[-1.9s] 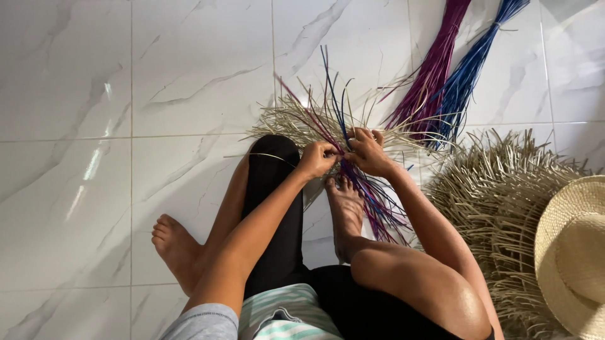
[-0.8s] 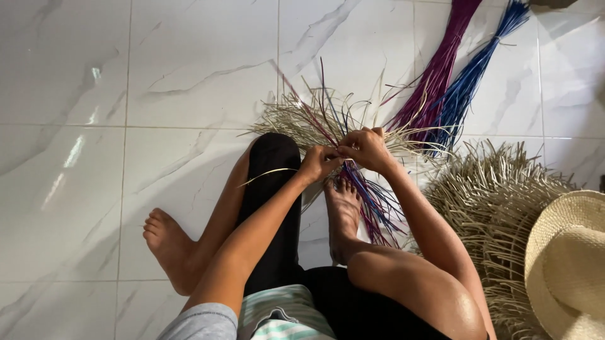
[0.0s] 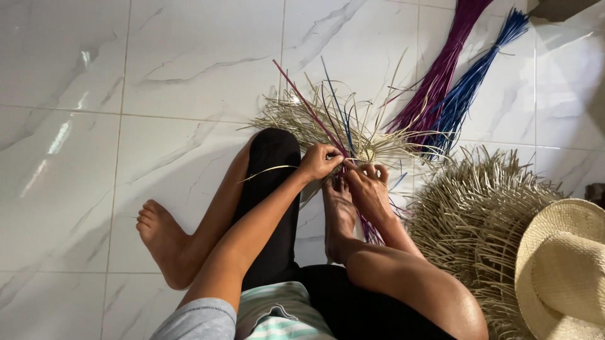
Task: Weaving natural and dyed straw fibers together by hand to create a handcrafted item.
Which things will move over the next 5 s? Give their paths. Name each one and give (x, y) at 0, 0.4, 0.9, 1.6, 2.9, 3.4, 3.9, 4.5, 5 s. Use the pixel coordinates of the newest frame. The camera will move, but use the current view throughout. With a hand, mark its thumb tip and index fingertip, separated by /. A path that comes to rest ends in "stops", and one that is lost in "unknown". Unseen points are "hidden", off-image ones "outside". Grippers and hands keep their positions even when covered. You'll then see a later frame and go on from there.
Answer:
right hand: (345, 182)/(344, 177) (346, 179)/(342, 174) (346, 176)/(345, 177) (349, 155)/(346, 150) (348, 147)/(348, 144) (345, 179)/(344, 175) (347, 176)/(347, 179) (350, 166)/(348, 161) (344, 145)/(345, 141)

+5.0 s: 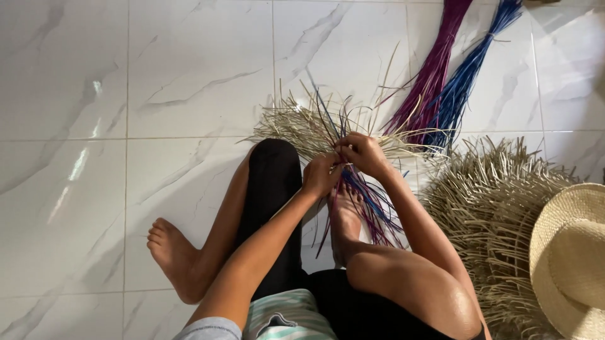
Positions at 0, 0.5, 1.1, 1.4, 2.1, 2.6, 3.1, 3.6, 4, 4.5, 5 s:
right hand: (340, 148)/(340, 144) (350, 172)/(350, 171) (346, 179)/(345, 178) (345, 175)/(347, 177) (348, 172)/(345, 165) (348, 150)/(346, 145) (340, 156)/(342, 155) (351, 170)/(350, 168) (350, 178)/(346, 176) (348, 173)/(353, 174) (350, 172)/(354, 173)

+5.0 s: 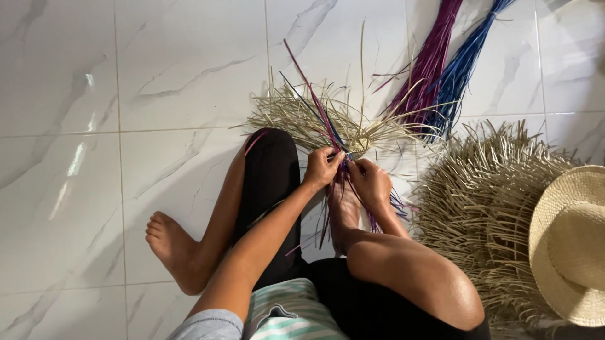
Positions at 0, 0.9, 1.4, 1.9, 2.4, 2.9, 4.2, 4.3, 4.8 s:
right hand: (349, 166)/(353, 167) (346, 151)/(348, 151) (343, 147)/(347, 149) (342, 144)/(344, 140) (348, 174)/(351, 177) (354, 170)/(350, 166) (350, 153)/(348, 150) (349, 152)/(347, 149) (345, 151)/(346, 146)

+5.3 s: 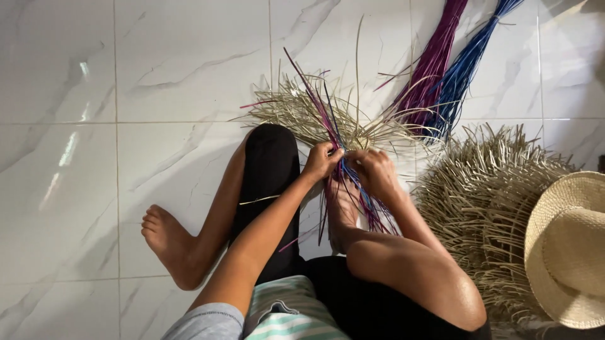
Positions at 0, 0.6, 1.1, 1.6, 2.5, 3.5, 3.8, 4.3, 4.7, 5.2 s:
right hand: (351, 165)/(351, 163) (352, 166)/(354, 170) (349, 172)/(351, 167) (351, 152)/(348, 149) (345, 146)/(348, 142) (350, 148)/(352, 143) (349, 180)/(348, 174) (350, 182)/(350, 176) (352, 167)/(352, 165) (349, 162)/(350, 160)

